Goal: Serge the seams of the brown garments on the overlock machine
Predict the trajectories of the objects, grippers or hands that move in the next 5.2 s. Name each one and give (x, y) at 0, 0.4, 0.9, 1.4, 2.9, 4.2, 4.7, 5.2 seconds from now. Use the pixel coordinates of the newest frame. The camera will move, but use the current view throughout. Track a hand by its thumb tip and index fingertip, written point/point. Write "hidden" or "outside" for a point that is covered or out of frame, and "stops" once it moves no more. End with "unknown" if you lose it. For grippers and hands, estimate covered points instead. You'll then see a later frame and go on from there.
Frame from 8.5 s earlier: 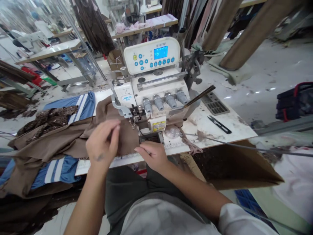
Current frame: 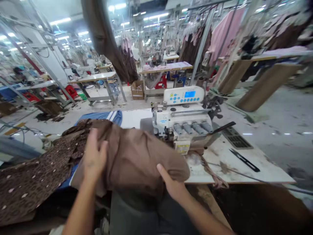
brown garment with leopard-print trim: (134, 160) (118, 158) (119, 161) (113, 161) (138, 165) (142, 150) (128, 158) (124, 157)
left hand: (111, 143)/(103, 131) (149, 154)/(152, 141) (140, 146)/(137, 141) (134, 180)/(133, 179) (153, 146)/(151, 145) (139, 133)/(140, 133) unknown
right hand: (161, 166)/(165, 151) (165, 170)/(161, 158) (152, 204)/(145, 204) (141, 193)/(138, 184) (166, 191)/(168, 204) (165, 166)/(169, 177) (160, 167)/(171, 176) (159, 171)/(171, 180)

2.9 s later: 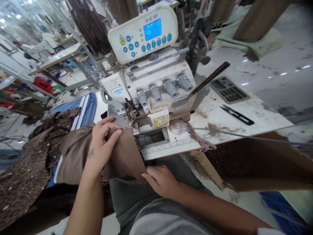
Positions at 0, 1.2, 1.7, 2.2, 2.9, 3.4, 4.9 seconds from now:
brown garment with leopard-print trim: (105, 157) (106, 138) (93, 152) (93, 149) (96, 149) (94, 152) (82, 143)
left hand: (120, 130)/(120, 128) (100, 118)/(103, 117) unknown
right hand: (144, 173)/(150, 181) (137, 149)/(145, 159) (134, 151)/(149, 156) (133, 155)/(149, 160) (134, 160)/(147, 167) (134, 157)/(148, 165) (134, 144)/(138, 155)

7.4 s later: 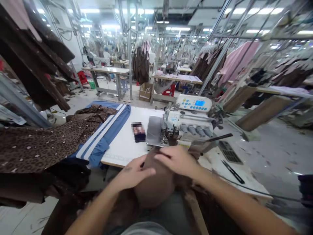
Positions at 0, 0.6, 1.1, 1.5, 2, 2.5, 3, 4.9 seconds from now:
brown garment with leopard-print trim: (154, 183) (150, 174) (147, 173) (152, 171) (154, 166) (153, 158) (146, 160) (138, 158)
left hand: (149, 173)/(153, 161) (157, 147)/(160, 137) (152, 139)/(152, 140) (163, 140)/(163, 141) (161, 137)/(158, 137) (143, 146)/(139, 140) (131, 172)/(122, 167) unknown
right hand: (154, 168)/(163, 172) (162, 155)/(162, 161) (155, 166)/(155, 153) (161, 161)/(161, 166) (160, 165)/(169, 175) (161, 161)/(168, 172) (162, 164)/(166, 178) (160, 177)/(165, 188)

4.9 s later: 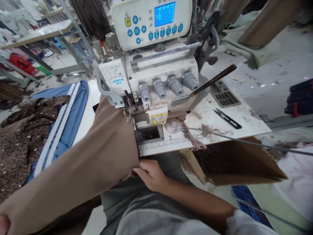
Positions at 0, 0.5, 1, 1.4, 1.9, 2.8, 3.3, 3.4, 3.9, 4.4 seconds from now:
brown garment with leopard-print trim: (95, 160) (115, 136) (82, 118) (104, 130) (105, 128) (85, 142) (96, 135) (94, 136) (89, 131) (99, 125)
right hand: (133, 168)/(144, 176) (132, 126)/(135, 139) (126, 160)/(128, 163) (124, 156)/(135, 160) (129, 158)/(140, 165) (129, 153)/(145, 160) (125, 161)/(142, 170) (125, 159)/(143, 168) (125, 160)/(142, 170) (126, 164)/(139, 173)

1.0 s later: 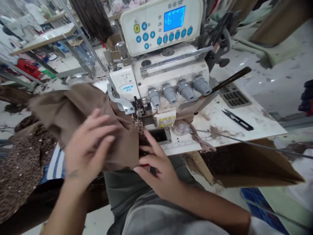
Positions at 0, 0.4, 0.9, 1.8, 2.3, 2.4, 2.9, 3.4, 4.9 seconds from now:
brown garment with leopard-print trim: (93, 124) (113, 135) (114, 132) (96, 147) (105, 139) (103, 140) (98, 136) (107, 129) (93, 119)
left hand: (119, 137)/(121, 128) (133, 133)/(135, 132) (125, 149)/(128, 140) unknown
right hand: (137, 165)/(138, 168) (134, 159)/(143, 164) (138, 162)/(149, 168) (139, 157)/(154, 164) (135, 166)/(152, 174) (135, 163)/(152, 172) (135, 165)/(152, 173) (136, 169)/(149, 177) (135, 147)/(134, 155)

